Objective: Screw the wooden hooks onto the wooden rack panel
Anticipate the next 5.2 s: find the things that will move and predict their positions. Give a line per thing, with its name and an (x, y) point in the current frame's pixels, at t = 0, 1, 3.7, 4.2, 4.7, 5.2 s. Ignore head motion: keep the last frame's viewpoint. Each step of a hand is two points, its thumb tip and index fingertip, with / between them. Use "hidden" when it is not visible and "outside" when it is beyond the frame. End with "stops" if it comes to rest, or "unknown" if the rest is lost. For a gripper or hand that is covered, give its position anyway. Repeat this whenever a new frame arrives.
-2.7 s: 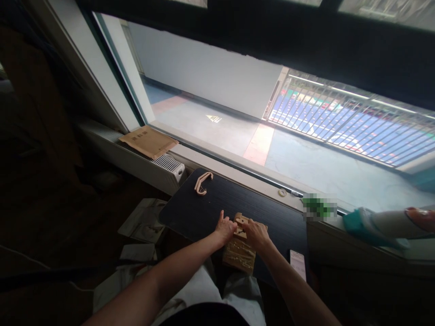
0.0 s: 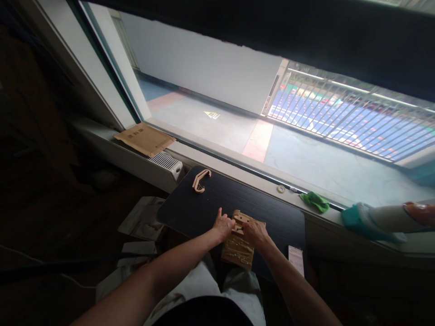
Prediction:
rack panel with two wooden hooks: (241, 243) (241, 242) (304, 192) (296, 190) (294, 195) (285, 194)
black-handled screwdriver: hidden hidden hidden hidden (328, 229) (312, 234)
left hand: (231, 226)/(233, 228) (231, 226)/(233, 228) (308, 206)/(286, 179) (296, 200)/(277, 176) (293, 205)/(275, 181) (283, 210)/(267, 184)

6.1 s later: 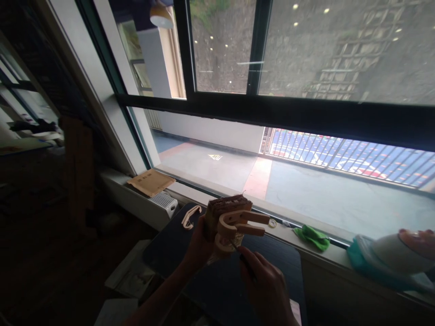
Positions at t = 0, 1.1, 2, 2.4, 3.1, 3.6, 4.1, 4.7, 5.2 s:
rack panel with two wooden hooks: (230, 225) (228, 222) (223, 222) (222, 222) stops
black-handled screwdriver: (243, 259) (239, 249) (243, 245) (244, 245) (242, 245) (243, 246) (239, 246) (236, 241) (235, 239)
left hand: (225, 239)/(214, 216) (223, 237)/(214, 216) (222, 231)/(211, 214) stops
right hand: (244, 262)/(238, 249) (243, 256)/(233, 243) (245, 252)/(243, 246) (248, 254)/(244, 244) (246, 256)/(241, 241) (248, 255)/(239, 241) (246, 258)/(237, 246) (247, 254)/(237, 240) (249, 254)/(236, 239)

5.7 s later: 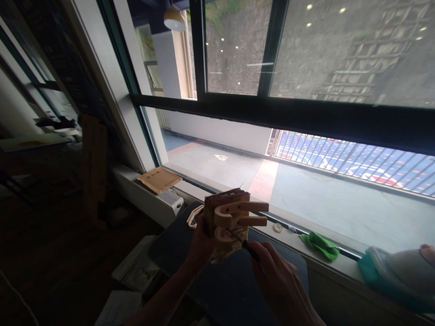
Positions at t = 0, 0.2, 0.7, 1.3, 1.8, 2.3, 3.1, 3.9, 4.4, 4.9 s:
rack panel with two wooden hooks: (227, 222) (229, 223) (228, 222) (229, 222) (228, 222) (226, 222) (230, 224) (246, 223) (256, 224) (263, 221)
black-handled screwdriver: (247, 248) (247, 247) (245, 246) (247, 246) (250, 247) (250, 248) (252, 252) (273, 253) (286, 254) (291, 247)
left hand: (227, 234)/(216, 215) (228, 234)/(217, 214) (228, 235)/(217, 216) (228, 235)/(217, 214) (228, 234)/(216, 214) (226, 235)/(214, 215) (230, 237)/(218, 217) (269, 245)/(261, 234) (274, 245)/(263, 231) (265, 233)/(250, 216)
right hand: (259, 261)/(248, 244) (258, 262)/(248, 246) (258, 261)/(247, 244) (258, 260)/(248, 243) (256, 259)/(250, 241) (255, 259)/(248, 246) (258, 265)/(251, 247) (275, 264)/(271, 248) (291, 265)/(285, 250) (297, 261)/(288, 243)

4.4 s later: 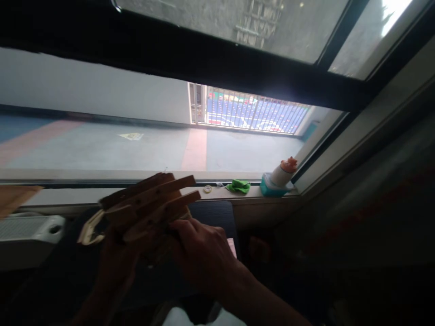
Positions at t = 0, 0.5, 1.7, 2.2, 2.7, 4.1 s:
rack panel with two wooden hooks: (146, 213) (157, 204) (150, 207) (145, 213) (138, 216) (134, 220)
black-handled screwdriver: (172, 233) (179, 221) (158, 226) (153, 233) (148, 234) (144, 240)
left hand: (173, 224)/(162, 214) (158, 218)/(140, 206) (147, 220)/(134, 207) (144, 225)/(131, 214) (136, 230)/(123, 216) (132, 232)/(117, 220)
right hand: (177, 242)/(173, 228) (185, 231)/(178, 218) (166, 234)/(157, 224) (164, 240)/(154, 231) (157, 242)/(151, 231) (155, 245)/(145, 236)

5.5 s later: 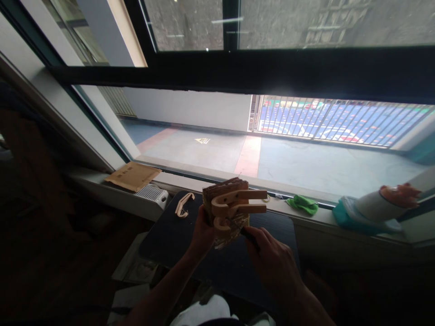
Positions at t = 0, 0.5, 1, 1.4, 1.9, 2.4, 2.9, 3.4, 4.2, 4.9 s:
rack panel with two wooden hooks: (227, 210) (227, 209) (225, 209) (223, 210) (223, 210) (225, 211) (234, 231) (237, 247) (242, 270) (242, 270)
black-handled screwdriver: (246, 235) (243, 232) (242, 233) (244, 235) (239, 237) (236, 230) (245, 243) (247, 252) (241, 255) (241, 254)
left hand: (227, 222)/(215, 207) (227, 222)/(214, 206) (227, 222)/(214, 206) (224, 223)/(212, 206) (222, 222)/(209, 205) (225, 223)/(212, 205) (235, 236)/(225, 223) unknown
right hand: (250, 241)/(245, 231) (252, 242)/(243, 229) (252, 244)/(242, 229) (249, 244)/(242, 231) (246, 248)/(238, 231) (249, 245)/(238, 230) (249, 251)/(243, 241) (250, 253)/(248, 252) (243, 253)/(241, 257) (242, 254)/(240, 259)

